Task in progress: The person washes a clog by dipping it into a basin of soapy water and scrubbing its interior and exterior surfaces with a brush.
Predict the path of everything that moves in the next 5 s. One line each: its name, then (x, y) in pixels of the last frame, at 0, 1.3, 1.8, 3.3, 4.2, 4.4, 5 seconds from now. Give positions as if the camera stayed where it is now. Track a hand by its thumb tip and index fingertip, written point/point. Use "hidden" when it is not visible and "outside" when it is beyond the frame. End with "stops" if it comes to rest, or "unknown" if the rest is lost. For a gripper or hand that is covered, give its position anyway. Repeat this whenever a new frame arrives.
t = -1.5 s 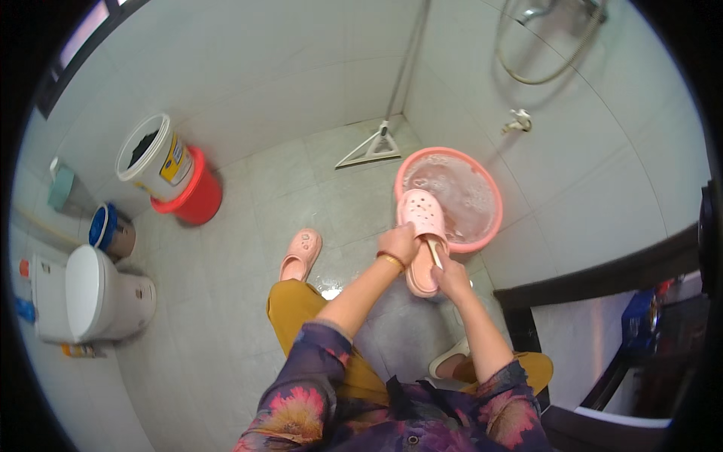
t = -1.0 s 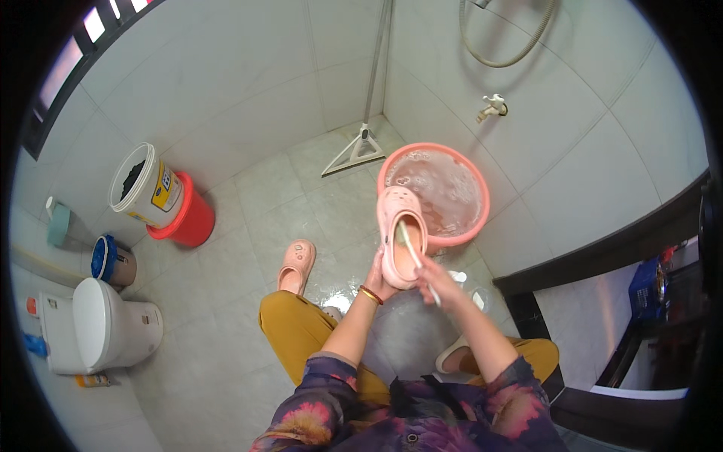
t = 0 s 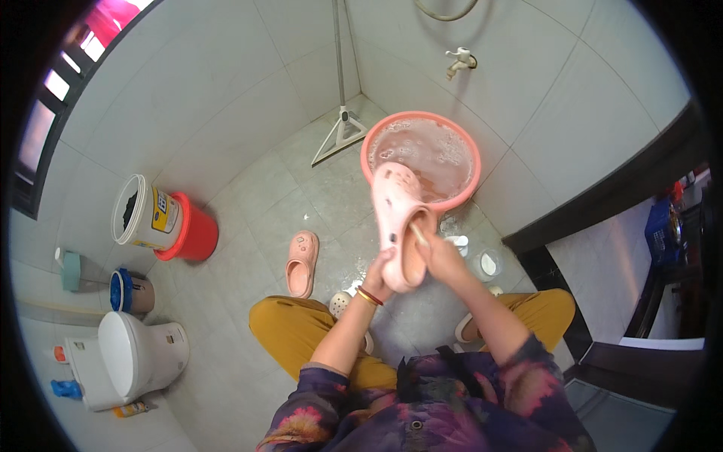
pink clog: (401, 224) (347, 227) (363, 240) (427, 257) (432, 153) (419, 151) (407, 155)
white scrub brush: (423, 241) (445, 253) (482, 247) (447, 285) (452, 191) (437, 180) (427, 185)
left hand: (392, 245)/(405, 236) (328, 240)/(369, 226) (341, 249)/(383, 239) (422, 269)/(433, 265) (437, 164)/(424, 157) (424, 169)/(400, 153) (402, 178)/(391, 163)
right hand: (419, 245)/(417, 221) (454, 293)/(446, 260) (479, 268)/(475, 254) (436, 270)/(439, 251) (446, 190)/(449, 171) (434, 182)/(434, 166) (420, 195)/(419, 177)

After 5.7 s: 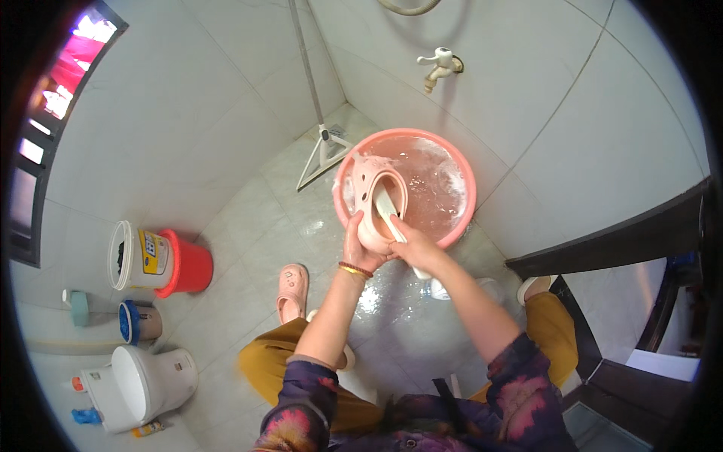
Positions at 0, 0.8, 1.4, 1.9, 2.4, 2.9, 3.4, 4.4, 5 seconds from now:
pink clog: (378, 200) (354, 224) (375, 217) (373, 219) (365, 222) (377, 201) (389, 173) (409, 195) (407, 186)
white scrub brush: (399, 233) (385, 268) (395, 229) (398, 232) (394, 234) (430, 247) (461, 274) (513, 248) (514, 245)
left hand: (360, 209)/(385, 206) (333, 238)/(362, 231) (353, 229)/(383, 224) (353, 228)/(379, 225) (348, 225)/(375, 222) (365, 207)/(381, 207) (397, 212)/(377, 183) (402, 202)/(403, 204) (397, 208)/(381, 200)
right hand: (390, 242)/(392, 209) (386, 282)/(381, 253) (385, 227)/(390, 207) (388, 236)/(395, 219) (385, 235)/(387, 219) (438, 269)/(432, 252) (450, 285)/(463, 283) (496, 251)/(502, 251) (502, 254)/(515, 244)

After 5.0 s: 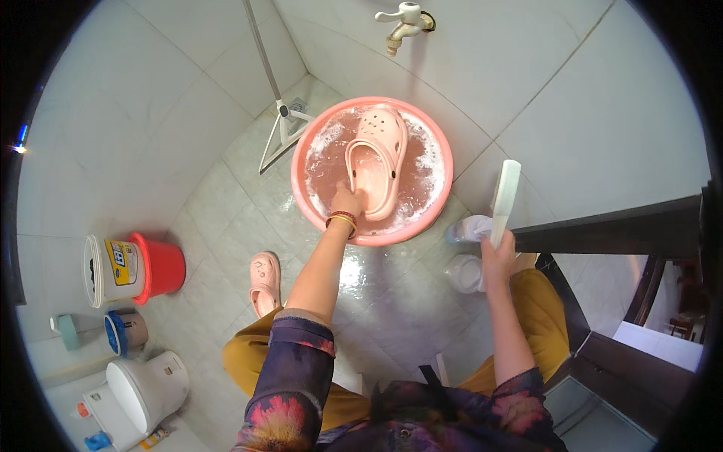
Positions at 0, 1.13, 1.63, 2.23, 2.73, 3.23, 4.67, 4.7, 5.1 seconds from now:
pink clog: (376, 160) (370, 181) (357, 195) (362, 205) (352, 206) (353, 197) (365, 197) (368, 199) (329, 204)
white scrub brush: (499, 224) (399, 160) (408, 222) (392, 203) (397, 233) (384, 252) (411, 166) (415, 168) (394, 196)
left hand: (366, 186)/(347, 178) (358, 203)/(365, 200) (375, 199)/(368, 183) (357, 178)/(373, 174) (340, 183)/(355, 172) (334, 181)/(357, 170) (328, 166)/(359, 161) (331, 166)/(361, 164) (344, 180)/(347, 178)
right hand: (486, 235)/(501, 223) (391, 164)/(409, 137) (400, 224)/(409, 196) (390, 211)/(394, 182) (393, 238)/(402, 207) (383, 269)/(390, 232) (400, 172)/(408, 147) (405, 169)/(414, 145) (380, 203)/(382, 176)

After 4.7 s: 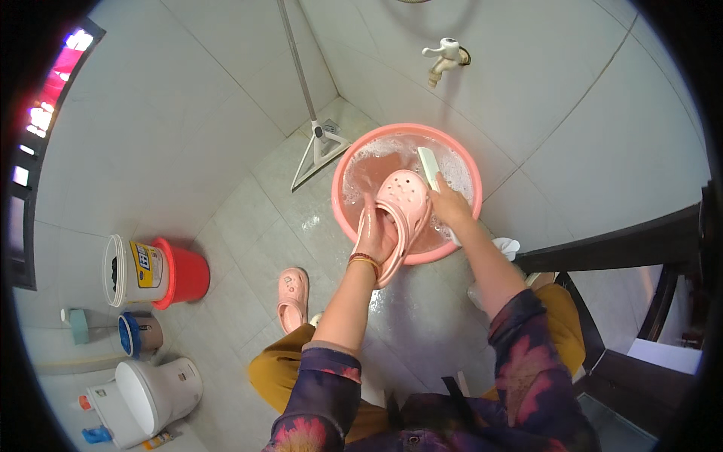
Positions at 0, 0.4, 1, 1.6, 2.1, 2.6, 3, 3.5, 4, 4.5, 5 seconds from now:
pink clog: (396, 220) (357, 224) (368, 226) (382, 194) (386, 198) (392, 199) (414, 203) (402, 190) (346, 212) (345, 219) (368, 219)
white scrub brush: (437, 192) (419, 218) (410, 237) (442, 209) (415, 206) (426, 202) (451, 177) (447, 170) (446, 222) (444, 261) (449, 267)
left hand: (364, 189)/(389, 187) (372, 202)/(375, 200) (403, 231)/(403, 220) (406, 209)/(389, 199) (402, 206)/(394, 194) (404, 195)/(393, 190) (388, 170)/(393, 177) (364, 175)/(390, 170) (329, 207)/(358, 187) (321, 221)/(349, 201) (332, 224)/(357, 206)
right hand: (428, 193)/(436, 170) (407, 224)/(409, 199) (406, 239)/(404, 207) (440, 211)/(448, 198) (419, 208)/(430, 201) (417, 202)/(425, 200) (441, 178)/(443, 168) (428, 167)/(431, 154) (446, 221)/(443, 221) (438, 276)/(449, 261) (439, 273)/(450, 264)

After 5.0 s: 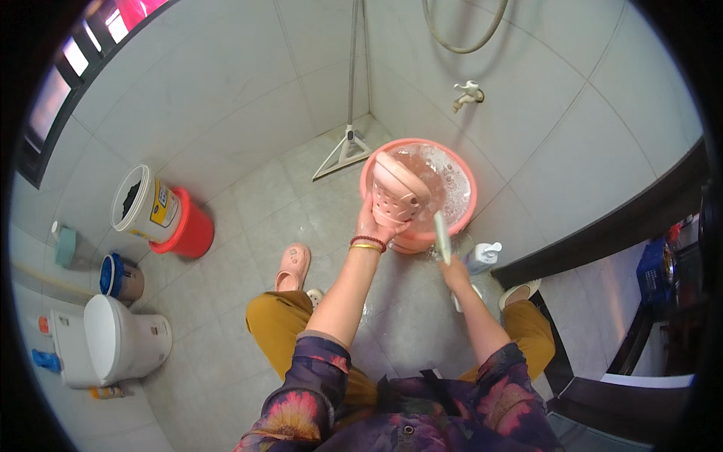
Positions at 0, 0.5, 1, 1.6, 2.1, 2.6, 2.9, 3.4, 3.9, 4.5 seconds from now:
pink clog: (398, 191) (423, 207) (427, 233) (410, 330) (417, 336) (449, 329) stops
pink clog with charms: (293, 269) (293, 269) (293, 269) (293, 269) (293, 269) (293, 269) (293, 271) (294, 224) (432, 171) (402, 187)
white scrub brush: (447, 255) (488, 234) (490, 253) (496, 263) (491, 262) (463, 244) (471, 226) (461, 222) (469, 187) (429, 191)
left hand: (371, 187)/(391, 182) (421, 201)/(416, 196) (435, 234)/(428, 226) (418, 319)/(412, 320) (431, 330)/(425, 332) (357, 267)/(351, 273) (291, 265)/(289, 271) (286, 213)/(291, 211) (415, 165)/(417, 167) (424, 194)/(412, 199)
right hand: (439, 258)/(448, 255) (474, 226)/(475, 221) (474, 246)/(475, 243) (485, 261)/(486, 257) (479, 263)/(482, 263) (452, 245)/(453, 239) (461, 227)/(462, 226) (452, 223)/(455, 217) (457, 184)/(472, 166) (432, 195)/(435, 181)

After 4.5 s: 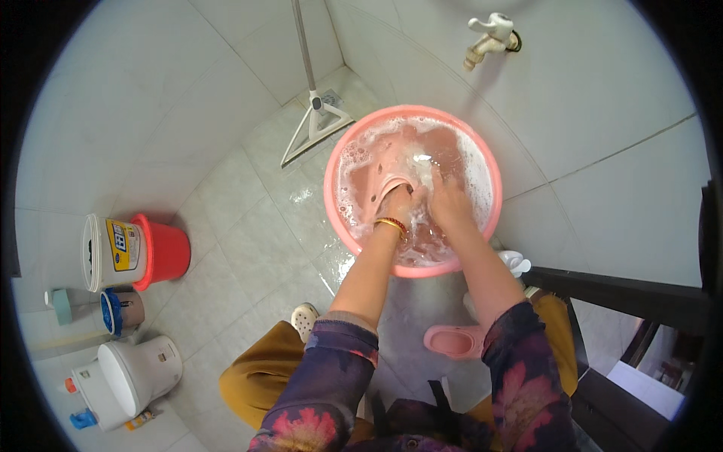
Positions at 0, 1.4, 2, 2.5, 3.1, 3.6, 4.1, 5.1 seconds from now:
pink clog with charms: (390, 175) (395, 173) (416, 188) (417, 190) (424, 184) (405, 167) (384, 171) (401, 172)
white scrub brush: (429, 181) (413, 202) (441, 211) (457, 174) (462, 201) (453, 202) (433, 206) (467, 197)
left hand: (423, 186)/(406, 187) (404, 219)/(394, 199) (407, 210)/(412, 212) (416, 211)/(418, 210) (431, 217)/(421, 215) (411, 165)/(418, 167) (412, 172)/(409, 181) (413, 160)/(399, 156)
right hand: (434, 187)/(438, 164) (412, 207)/(423, 180) (443, 224)/(450, 190) (454, 186)/(464, 157) (456, 203)/(471, 178) (448, 201)/(461, 178) (432, 211)/(439, 182) (452, 189)/(464, 166)

